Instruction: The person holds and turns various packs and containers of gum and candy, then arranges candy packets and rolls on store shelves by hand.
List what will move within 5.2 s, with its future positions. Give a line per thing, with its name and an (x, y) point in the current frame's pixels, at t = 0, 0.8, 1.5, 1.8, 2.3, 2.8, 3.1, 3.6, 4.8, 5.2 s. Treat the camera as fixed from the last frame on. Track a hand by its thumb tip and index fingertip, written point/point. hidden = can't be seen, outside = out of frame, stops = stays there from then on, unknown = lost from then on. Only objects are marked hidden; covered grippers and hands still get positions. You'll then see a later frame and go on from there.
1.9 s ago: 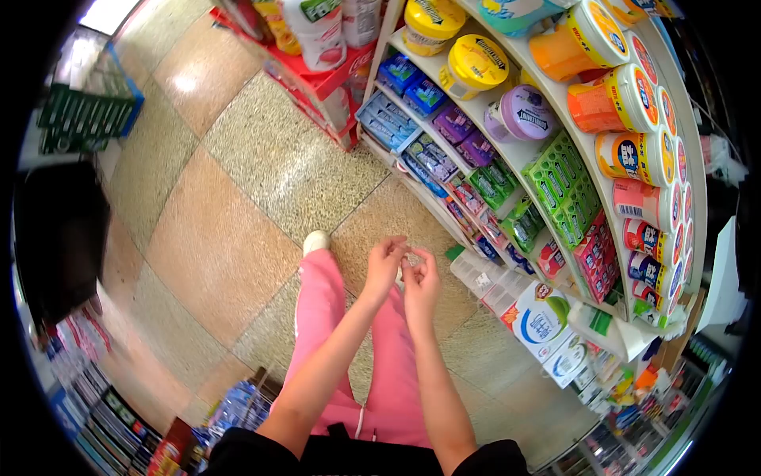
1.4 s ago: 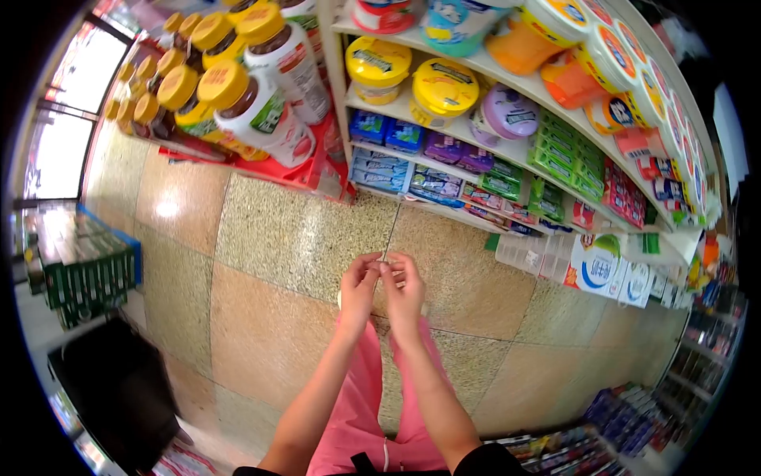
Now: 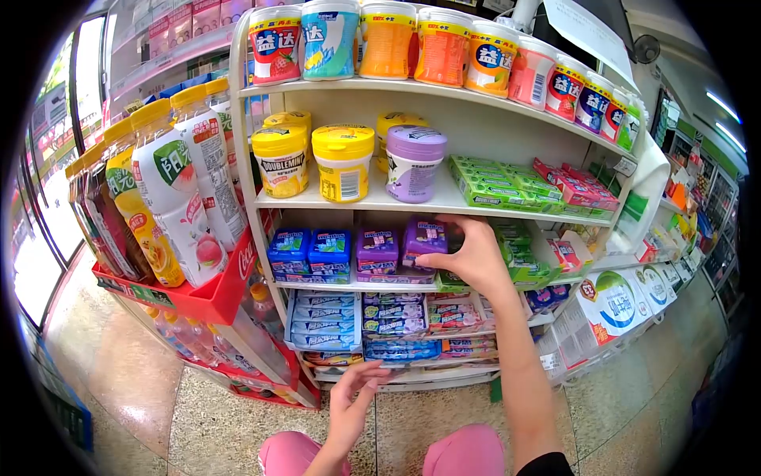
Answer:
purple Mentos gum container: (424, 243) (432, 377) (430, 382) (428, 382) (416, 375) (422, 378) (432, 373) (427, 371) (426, 377) (427, 378)
left hand: (377, 380)/(379, 362) (419, 395)/(410, 364) (407, 397)/(412, 358) (404, 399)/(408, 357) (404, 380)/(400, 366) (407, 382)/(398, 358) (421, 400)/(405, 352) (427, 400)/(408, 355) (416, 403)/(408, 355) (418, 403)/(411, 356)
right hand: (420, 262)/(438, 219) (429, 386)/(436, 353) (432, 398)/(442, 355) (428, 400)/(440, 355) (427, 406)/(434, 349) (426, 402)/(434, 350) (436, 394)/(443, 355) (438, 398)/(433, 352) (444, 400)/(441, 359) (444, 400)/(439, 358)

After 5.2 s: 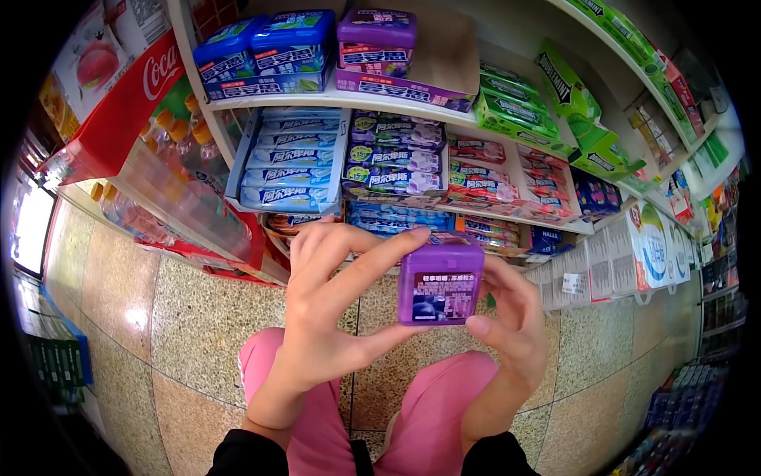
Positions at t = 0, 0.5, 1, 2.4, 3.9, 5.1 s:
purple Mentos gum container: (440, 283) (443, 281) (439, 288) (439, 283) (479, 160) (454, 48)
left hand: (418, 325)/(420, 236) (429, 331)/(407, 225) (419, 336)/(393, 240) (421, 339)/(412, 233) (385, 313)/(318, 182) (337, 292)/(270, 178)
right hand: (462, 330)/(461, 248) (468, 319)/(453, 251) (486, 289)/(426, 256) (440, 345)/(470, 246) (482, 238)/(540, 116) (458, 89)/(482, 13)

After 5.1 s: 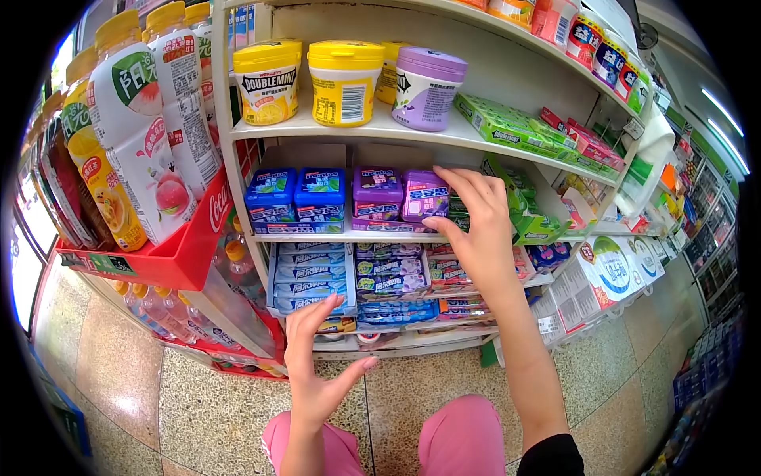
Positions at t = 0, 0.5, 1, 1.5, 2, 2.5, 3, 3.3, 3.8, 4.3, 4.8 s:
blue Mentos gum container: (320, 195) (320, 195) (320, 195) (320, 195) (319, 194) (348, 266) (394, 338) (405, 338) (430, 345) (432, 357) (430, 364)
left hand: (376, 360)/(328, 295) (374, 358)/(330, 295) (372, 355)/(331, 293) (344, 356)/(301, 296) (318, 343)/(279, 295) (328, 351)/(287, 293) (384, 350)/(366, 320) (393, 341)/(365, 315) (429, 363)/(397, 312) (436, 392)/(432, 328) (421, 385)/(432, 339)
right hand: (430, 222)/(441, 170) (430, 217)/(434, 184) (412, 224)/(420, 182) (320, 213)/(328, 166) (319, 214)/(316, 164) (349, 307)/(390, 232) (402, 354)/(422, 302) (403, 375)/(429, 311) (437, 369)/(454, 321) (441, 378)/(451, 332) (439, 380)/(441, 339)

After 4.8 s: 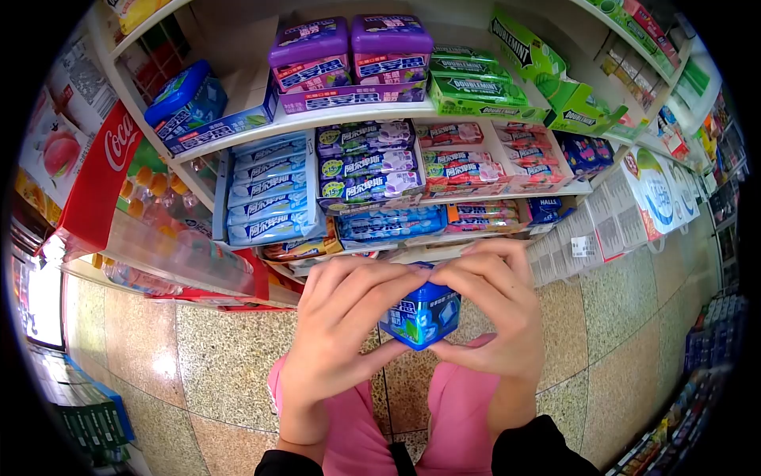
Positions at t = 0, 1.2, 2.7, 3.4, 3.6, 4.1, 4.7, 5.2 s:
blue Mentos gum container: (421, 312) (444, 316) (441, 329) (448, 328) (446, 325) (443, 314) (426, 306) (416, 305)
left hand: (408, 343)/(419, 277) (418, 340)/(458, 374) (428, 346)/(426, 276) (432, 360)/(434, 290) (431, 357)/(433, 287) (434, 350)/(425, 262) (419, 341)/(415, 273) (409, 347)/(427, 298)
right hand: (436, 335)/(434, 277) (458, 331)/(474, 308) (460, 354)/(471, 285) (465, 350)/(469, 295) (463, 345)/(467, 289) (461, 341)/(464, 270) (444, 343)/(429, 247) (432, 334)/(446, 259)

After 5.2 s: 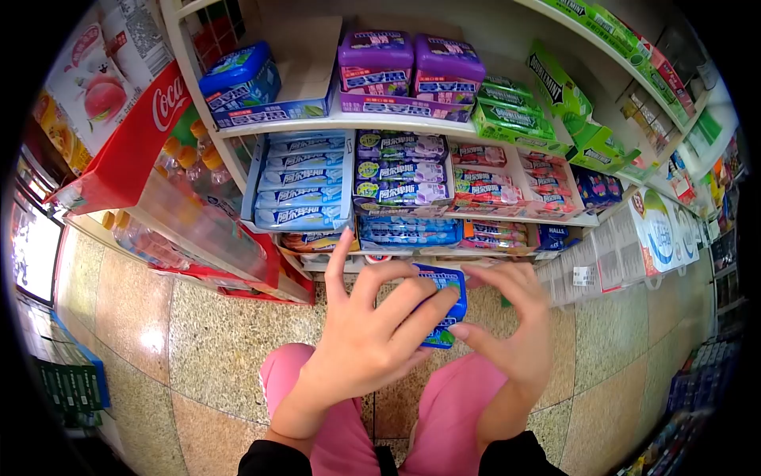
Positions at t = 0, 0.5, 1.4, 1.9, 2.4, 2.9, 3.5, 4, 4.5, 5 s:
blue Mentos gum container: (438, 305) (446, 314) (296, 48) (293, 62) (283, 78) (293, 72) stops
left hand: (423, 345)/(450, 298) (431, 354)/(465, 340) (295, 300)/(163, 220) (285, 299)/(164, 217) (286, 299)/(170, 216) (282, 289)/(175, 210) (277, 274)/(194, 197) (260, 275)/(249, 245) (274, 277)/(262, 245) (278, 279)/(262, 247)
right hand: (447, 334)/(469, 266) (451, 358)/(466, 286) (294, 94)/outside (292, 103)/(299, 20) (283, 114)/(273, 51) (314, 113)/(269, 53) (304, 117)/(266, 52) (296, 231)/(284, 215) (313, 220)/(303, 208) (311, 216)/(306, 212)

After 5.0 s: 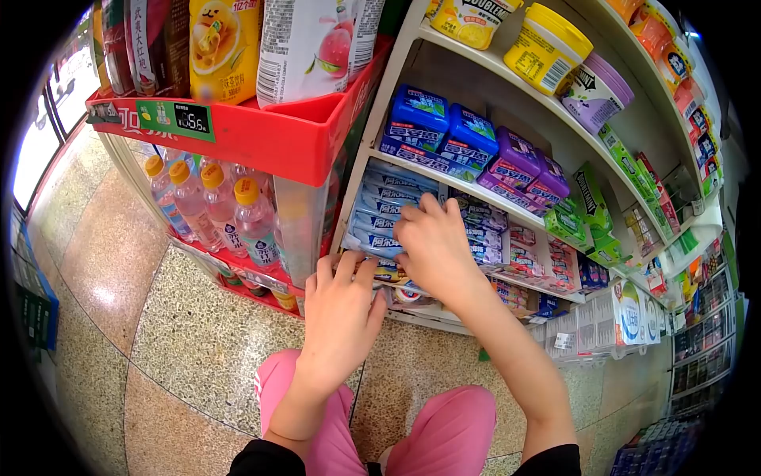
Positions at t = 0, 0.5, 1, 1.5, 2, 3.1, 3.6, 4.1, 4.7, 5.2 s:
light blue Alpenliebe candy pack: hidden hidden hidden hidden (398, 180) (439, 275) (479, 312) (511, 332) (513, 327) (520, 333)
left hand: (378, 295)/(370, 264) (377, 292)/(371, 264) (377, 284)/(375, 258) (379, 282)/(376, 255) (379, 281)/(376, 255) (394, 265)/(384, 259) (445, 293)/(438, 299) (476, 310)/(469, 314) (477, 321)/(471, 312) (488, 331)/(485, 312)
right hand: (409, 249)/(405, 244) (407, 253)/(407, 242) (402, 249)/(404, 232) (422, 187)/(423, 157) (405, 200)/(421, 165) (460, 311)/(478, 290) (497, 334)/(520, 309) (527, 349)/(553, 325) (534, 344)/(559, 326) (536, 346)/(563, 328)

